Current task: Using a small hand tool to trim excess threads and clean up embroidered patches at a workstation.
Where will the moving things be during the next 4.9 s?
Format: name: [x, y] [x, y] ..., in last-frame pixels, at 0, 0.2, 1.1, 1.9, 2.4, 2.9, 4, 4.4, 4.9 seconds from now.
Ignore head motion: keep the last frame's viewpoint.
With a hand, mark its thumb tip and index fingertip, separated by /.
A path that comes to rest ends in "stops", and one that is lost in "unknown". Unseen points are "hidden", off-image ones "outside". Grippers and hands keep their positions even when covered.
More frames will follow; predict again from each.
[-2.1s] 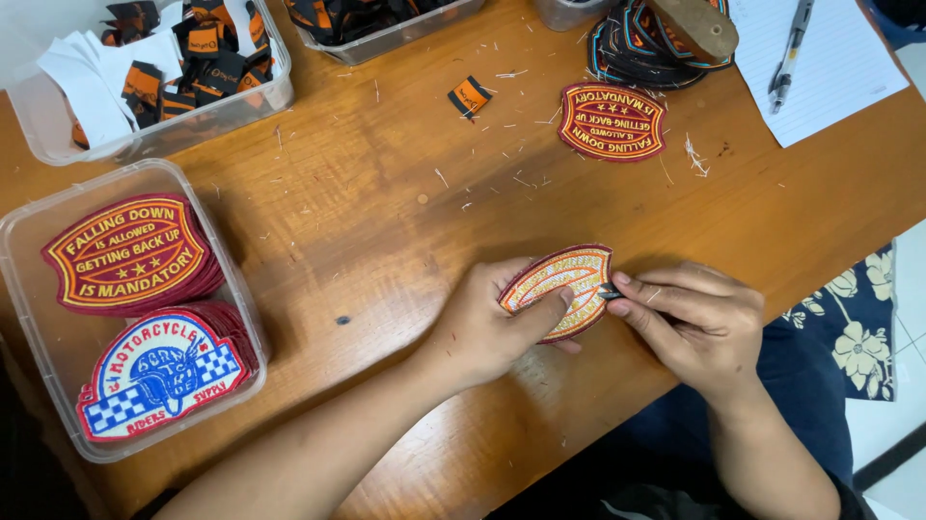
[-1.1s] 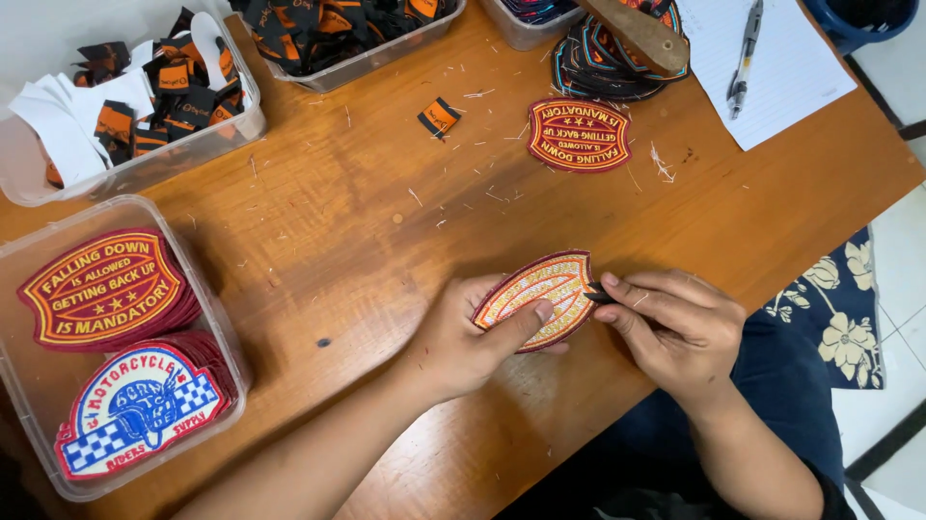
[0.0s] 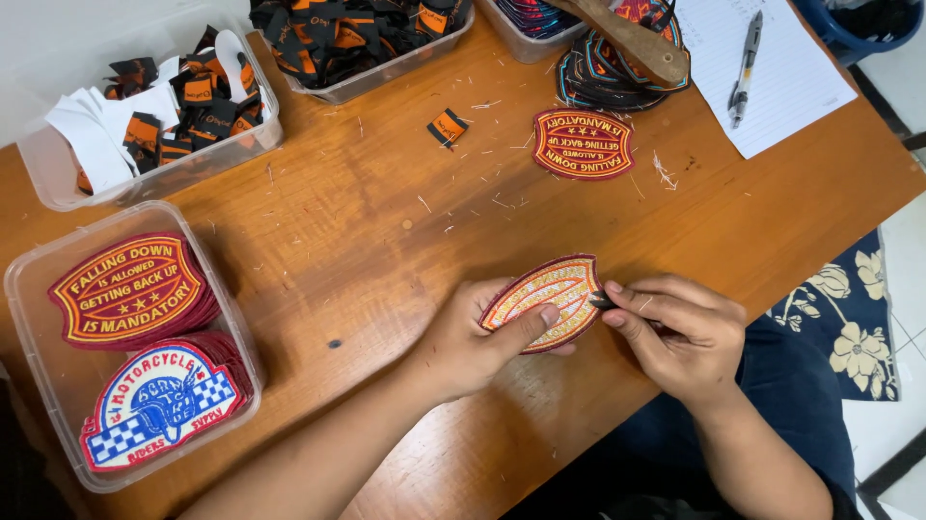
black thread snips: [611, 302] [608, 303] [626, 310] [617, 300] [629, 295] [623, 295] [605, 300] [617, 300] [608, 300]
left hand: [568, 309]/[577, 306] [564, 308]/[575, 305] [562, 304]/[570, 299] [574, 301]/[582, 288] [556, 294]/[568, 281] [548, 295]/[556, 282] stops
right hand: [601, 301]/[603, 293] [604, 300]/[603, 292] [603, 308]/[612, 296] [573, 278]/[580, 271] [596, 282]/[586, 291] [604, 295]/[606, 277] [600, 292]/[595, 292] [608, 288]/[602, 289] [598, 290]/[596, 287]

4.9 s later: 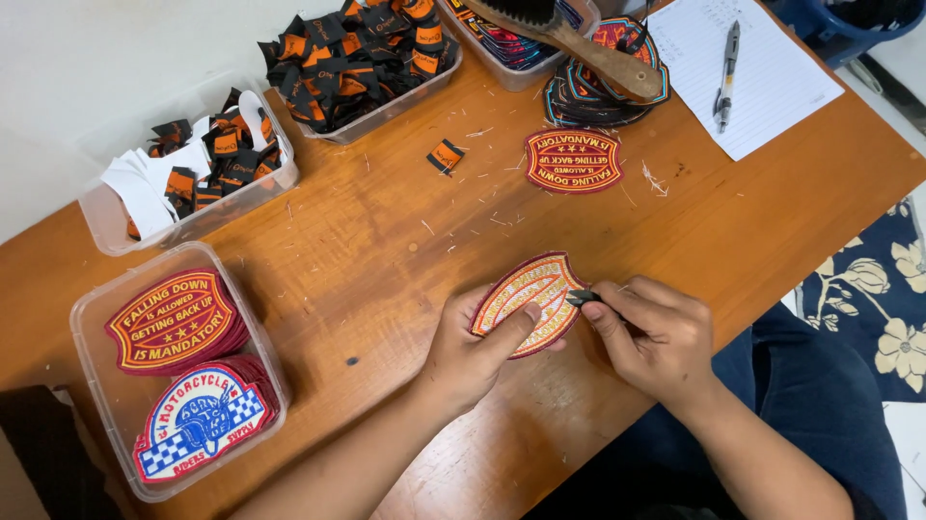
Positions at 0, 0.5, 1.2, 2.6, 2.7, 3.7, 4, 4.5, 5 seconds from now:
left hand: [544, 306]/[551, 296] [541, 304]/[550, 294] [544, 306]/[553, 298] [553, 314]/[563, 306] [551, 313]/[561, 306] [562, 321]/[564, 324] [556, 319]/[561, 316] [555, 319]/[562, 315] [557, 324]/[565, 323]

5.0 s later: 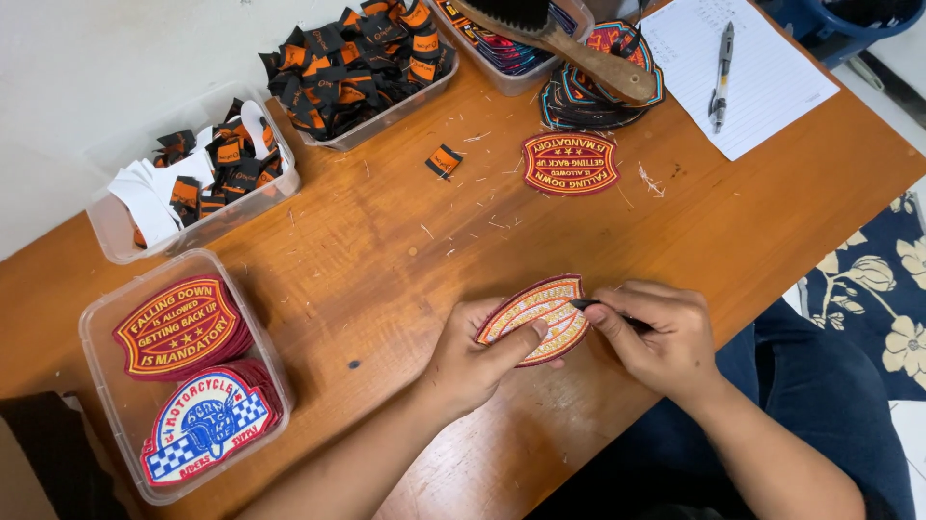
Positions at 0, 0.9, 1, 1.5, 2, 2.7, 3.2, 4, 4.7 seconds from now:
red and yellow embroidered patch: [535, 319] [551, 346] [553, 348] [551, 351] [554, 353] [554, 343] [554, 335] [533, 304] [536, 307]
black thread snips: [609, 311] [639, 300] [650, 288] [640, 294] [637, 303] [621, 310] [620, 310] [613, 305] [612, 305]
left hand: [555, 325]/[562, 324] [550, 348]/[557, 351] [549, 348]/[557, 349] [557, 347]/[576, 362] [574, 343]/[568, 351] [590, 350]/[578, 330] [577, 342]/[569, 322] [546, 299]/[542, 288] [550, 305]/[546, 291]
right hand: [590, 298]/[589, 306] [590, 307]/[597, 301] [605, 286]/[607, 292] [603, 283]/[602, 302] [585, 309]/[588, 305] [633, 269]/[610, 329] [628, 267]/[613, 337] [630, 266]/[622, 337] [629, 269]/[625, 338]

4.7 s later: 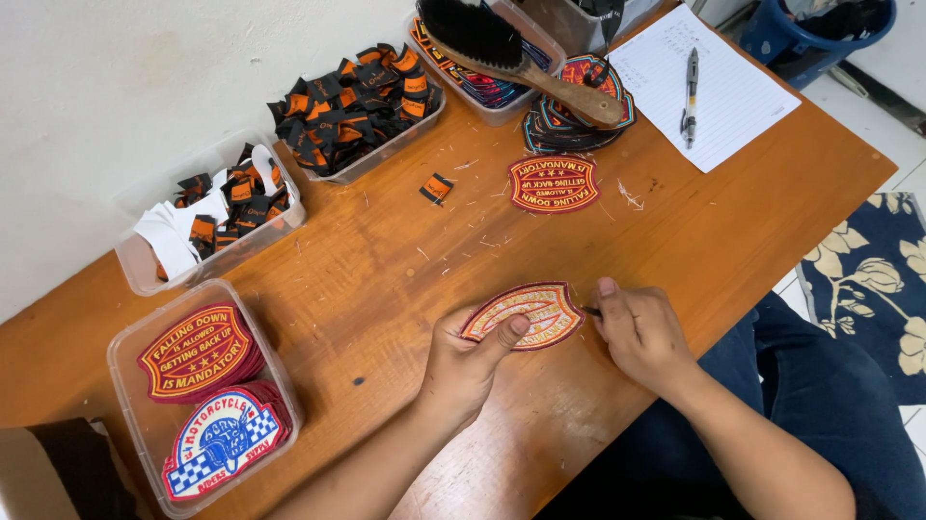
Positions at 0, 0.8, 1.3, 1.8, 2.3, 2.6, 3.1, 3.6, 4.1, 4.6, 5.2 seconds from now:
red and yellow embroidered patch: [522, 316] [522, 309] [525, 310] [526, 312] [526, 307] [519, 301] [521, 299] [515, 292] [514, 291] [515, 291] [526, 304]
black thread snips: [596, 312] [632, 295] [620, 297] [619, 299] [614, 279] [579, 316] [564, 319] [583, 326] [571, 324] [605, 312] [604, 305]
left hand: [535, 313]/[531, 301] [531, 303]/[527, 286] [517, 295]/[531, 294] [542, 317]/[546, 313] [550, 340]/[540, 317] [536, 326]/[536, 310] [540, 325]/[540, 312] [538, 326]/[528, 300] [537, 325]/[528, 293] [535, 323]/[525, 293] [543, 347]/[542, 304]
right hand: [608, 277]/[611, 343] [593, 292]/[583, 291] [590, 295]/[584, 305] [584, 294]/[585, 303] [631, 286]/[601, 271] [565, 318]/[566, 303] [561, 321]/[560, 319] [567, 326]/[567, 323] [561, 318]/[561, 316] [584, 307]/[588, 300] [557, 330]/[586, 281]

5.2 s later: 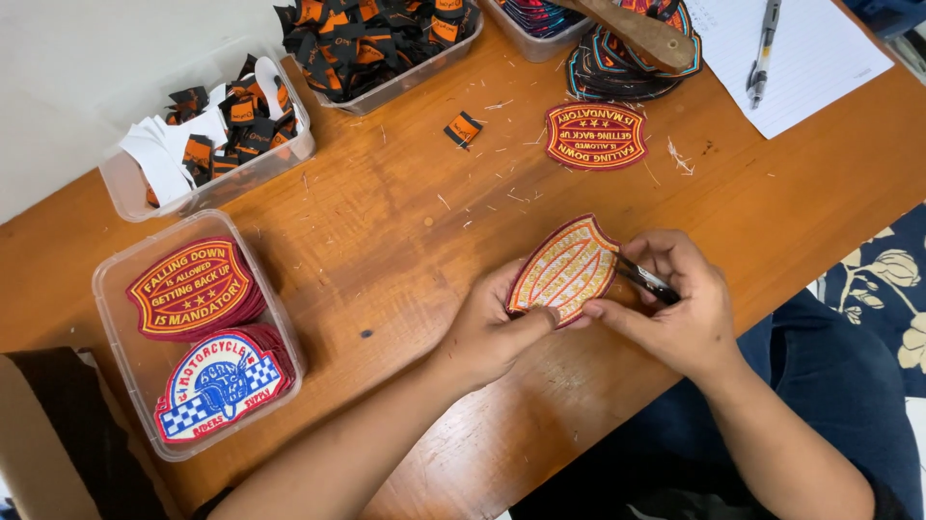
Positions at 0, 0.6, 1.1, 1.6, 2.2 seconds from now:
red and yellow embroidered patch: [564, 272] [586, 255] [588, 269] stops
black thread snips: [645, 279] [673, 269] [609, 288] stops
left hand: [579, 321]/[583, 274] [558, 287]/[568, 254] [568, 285]/[581, 261] [571, 283]/[588, 267] [575, 288]/[593, 274]
right hand: [589, 301]/[627, 250] [670, 267]/[670, 236] [598, 294]/[608, 277] [595, 291]/[604, 279] [602, 291]/[612, 284]

